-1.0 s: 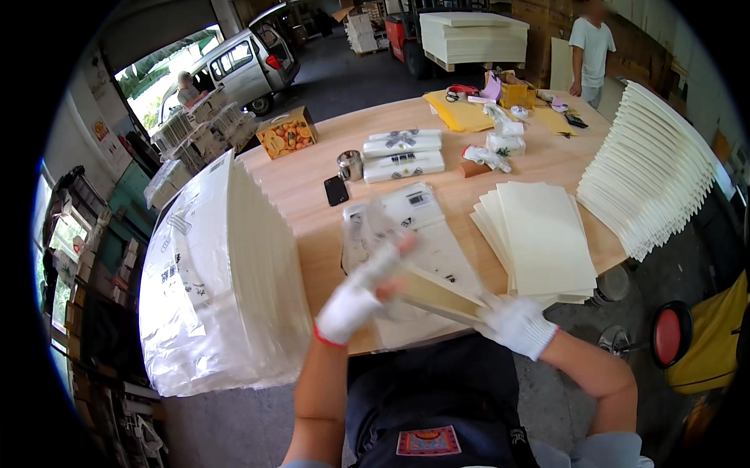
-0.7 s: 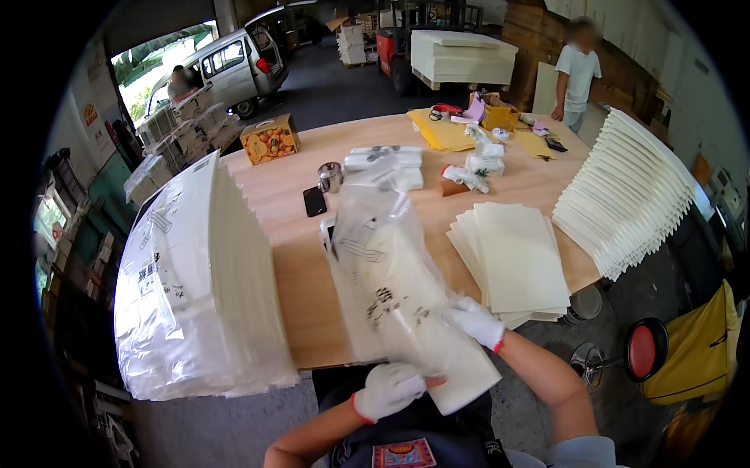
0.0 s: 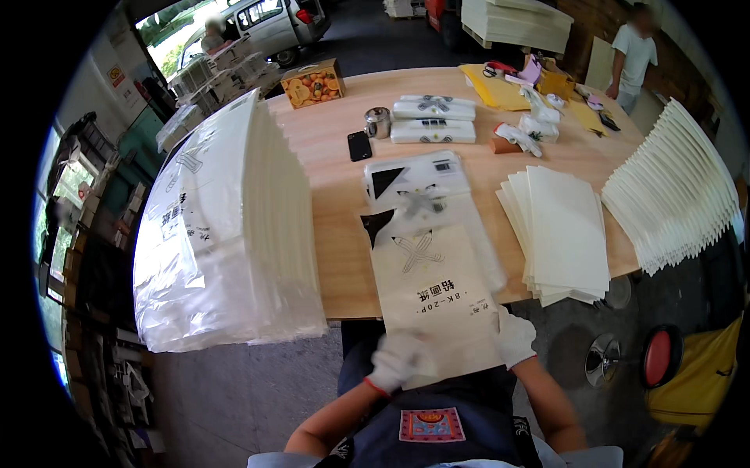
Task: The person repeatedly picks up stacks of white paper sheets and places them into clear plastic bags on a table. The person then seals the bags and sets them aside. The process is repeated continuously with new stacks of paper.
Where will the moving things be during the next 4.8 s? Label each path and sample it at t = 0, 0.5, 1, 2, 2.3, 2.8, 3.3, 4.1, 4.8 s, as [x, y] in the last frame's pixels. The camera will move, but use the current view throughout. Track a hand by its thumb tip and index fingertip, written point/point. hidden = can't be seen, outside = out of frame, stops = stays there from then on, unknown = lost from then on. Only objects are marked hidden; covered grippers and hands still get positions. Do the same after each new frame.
stack of white paper sheets: [434, 298] [432, 285] [414, 265] [395, 253] [201, 191] [193, 193] stops
clear printed plastic bag: [431, 287] [432, 289] [413, 279] [395, 264] [205, 222] [189, 210] stops
clear printed plastic bag: [431, 201] [431, 201] [431, 201] [431, 201] [431, 201] [431, 201] [431, 201] [461, 242] [513, 266]
left hand: [421, 358]/[420, 350] [391, 352]/[382, 354] [340, 360]/[335, 364] [381, 328]/[375, 323] [116, 325]/[122, 301] [227, 338]/[224, 325] [447, 285]/[442, 278] [429, 201]/[428, 199] [504, 359]/[518, 359]
right hand: [493, 323]/[498, 311] [486, 356]/[496, 360] [458, 307]/[448, 308] [435, 315]/[424, 311] [326, 209]/[312, 218] [309, 278]/[314, 281] [444, 350]/[443, 351] [469, 276]/[471, 285] [448, 295]/[448, 288]

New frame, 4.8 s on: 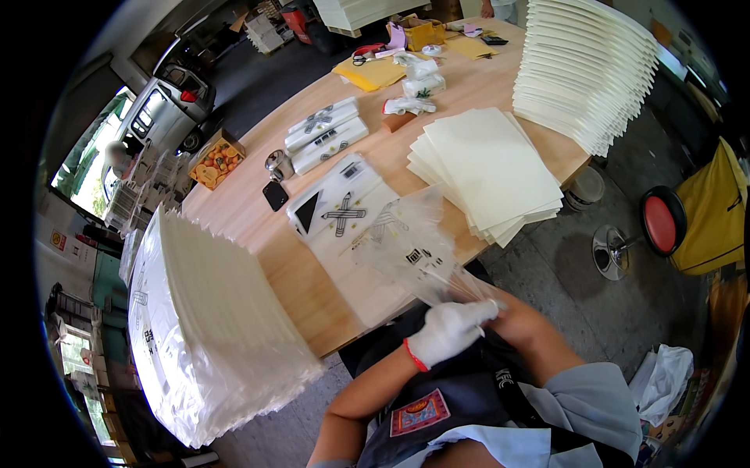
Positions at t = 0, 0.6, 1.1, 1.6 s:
clear printed plastic bag: [407, 246] [370, 237] [361, 245] [338, 269]
stack of white paper sheets: [492, 167] [489, 169] [461, 253] [426, 237]
left hand: [478, 321]/[492, 315] [451, 250]/[450, 239] [440, 277]/[426, 254] [296, 232]/[310, 211]
right hand: [404, 286]/[404, 279] [484, 223]/[486, 217] [483, 252]/[473, 245] [473, 272]/[482, 261]

